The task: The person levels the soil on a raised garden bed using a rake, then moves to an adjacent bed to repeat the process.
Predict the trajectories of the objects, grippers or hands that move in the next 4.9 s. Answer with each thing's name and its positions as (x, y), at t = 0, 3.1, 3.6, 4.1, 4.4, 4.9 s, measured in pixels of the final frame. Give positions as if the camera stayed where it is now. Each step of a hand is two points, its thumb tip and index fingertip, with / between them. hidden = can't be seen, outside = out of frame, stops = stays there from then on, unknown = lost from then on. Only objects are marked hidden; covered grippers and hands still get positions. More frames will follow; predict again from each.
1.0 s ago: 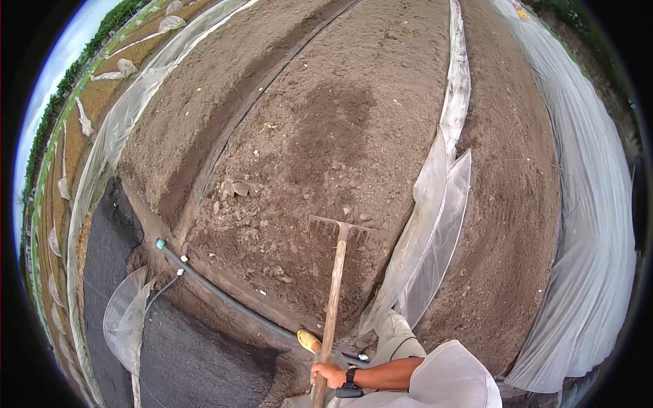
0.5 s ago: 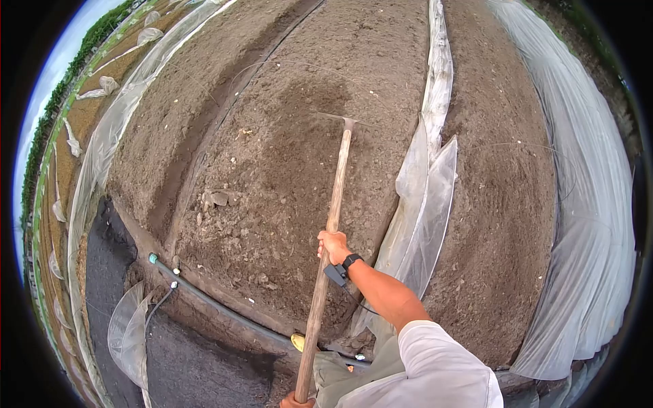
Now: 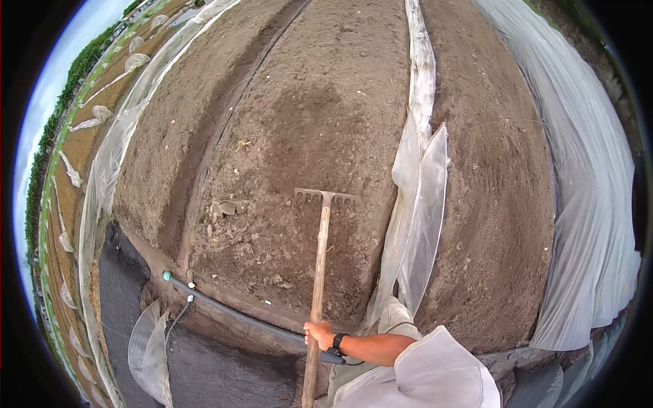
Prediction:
wooden-handled rake: (317, 306) hidden (191, 320) (177, 342) (148, 339) (147, 331)

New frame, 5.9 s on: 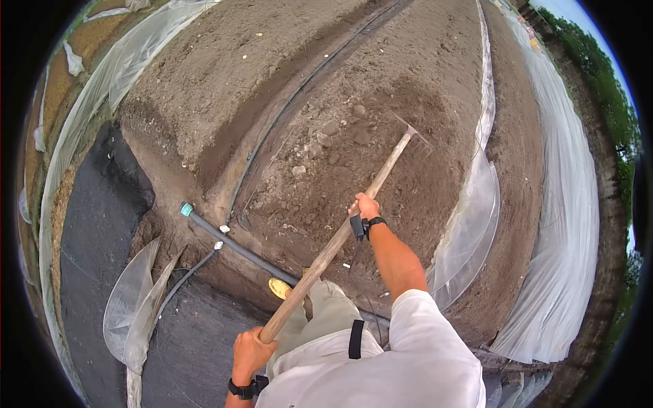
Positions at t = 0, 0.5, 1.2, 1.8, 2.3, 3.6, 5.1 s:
wooden-handled rake: (350, 225) (308, 246) (236, 278) (217, 269) (229, 277) (221, 215) hidden

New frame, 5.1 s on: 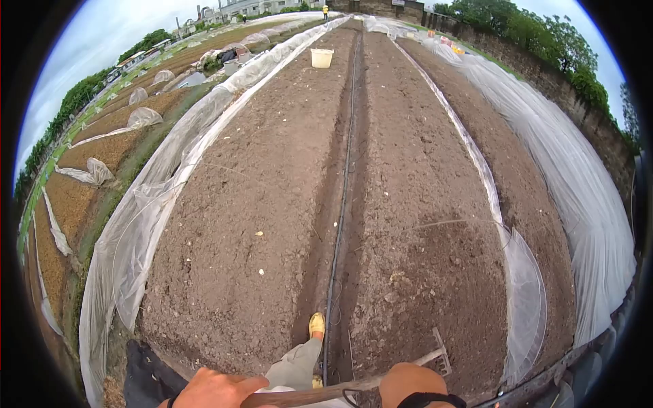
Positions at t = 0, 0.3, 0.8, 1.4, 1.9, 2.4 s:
wooden-handled rake: hidden (319, 356) (319, 270) (370, 268) (386, 244) (406, 256)

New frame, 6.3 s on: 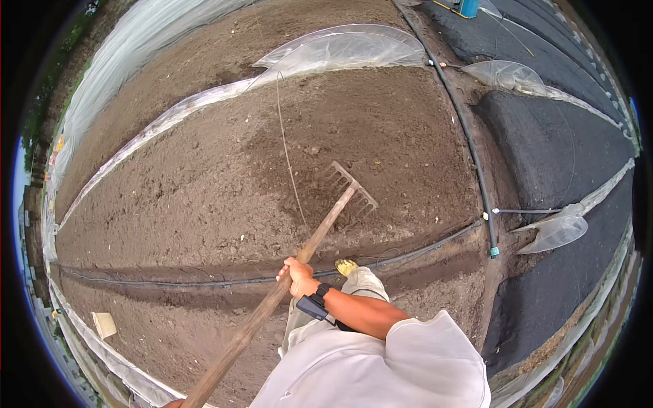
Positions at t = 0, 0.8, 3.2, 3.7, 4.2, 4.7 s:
wooden-handled rake: hidden (328, 283) (202, 276) (186, 256) (194, 263) hidden

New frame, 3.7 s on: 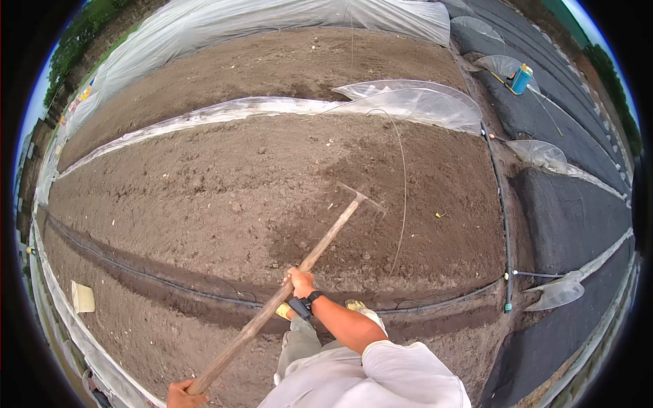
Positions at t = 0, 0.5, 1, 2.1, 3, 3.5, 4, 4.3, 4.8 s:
wooden-handled rake: (294, 283) (318, 294) hidden (339, 292) (222, 307) (195, 291) (234, 307) (164, 313) (187, 357)
left hand: (202, 398)/(196, 389) (208, 375)/(203, 358) unknown
right hand: (290, 271)/(291, 274) (333, 270)/(333, 274) unknown

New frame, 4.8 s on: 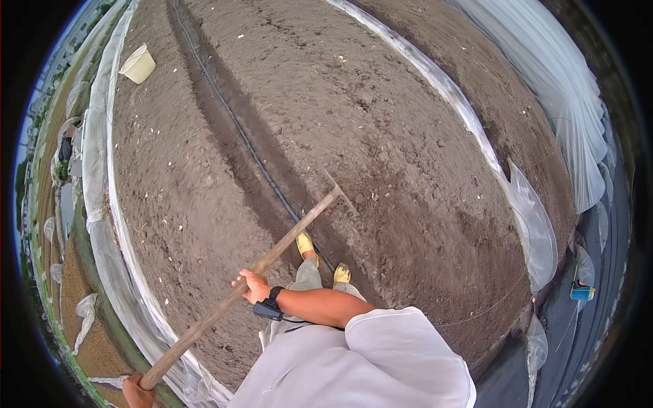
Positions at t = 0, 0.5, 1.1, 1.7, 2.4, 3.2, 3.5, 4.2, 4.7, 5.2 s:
wooden-handled rake: (255, 273) (322, 273) (343, 243) (388, 283) (291, 178) (248, 128) (244, 141) (297, 172) (246, 141) (311, 181)
left hand: (149, 386)/(144, 378) (231, 362)/(228, 358) (244, 306)/(243, 298) (264, 295)/(271, 286) (121, 190)/(126, 178) (123, 87)/(130, 78) (112, 187)/(114, 177) (183, 207)/(184, 204) (122, 168)/(124, 160) (190, 148)/(200, 141)
right hand: (243, 270)/(245, 273) (322, 262)/(322, 265) (368, 217)/(368, 219) (396, 269)/(395, 273) (300, 178)/(300, 183) (282, 151)/(282, 155) (269, 144)/(268, 148) (322, 172)/(321, 175) (273, 149)/(273, 150) (345, 196)/(346, 199)

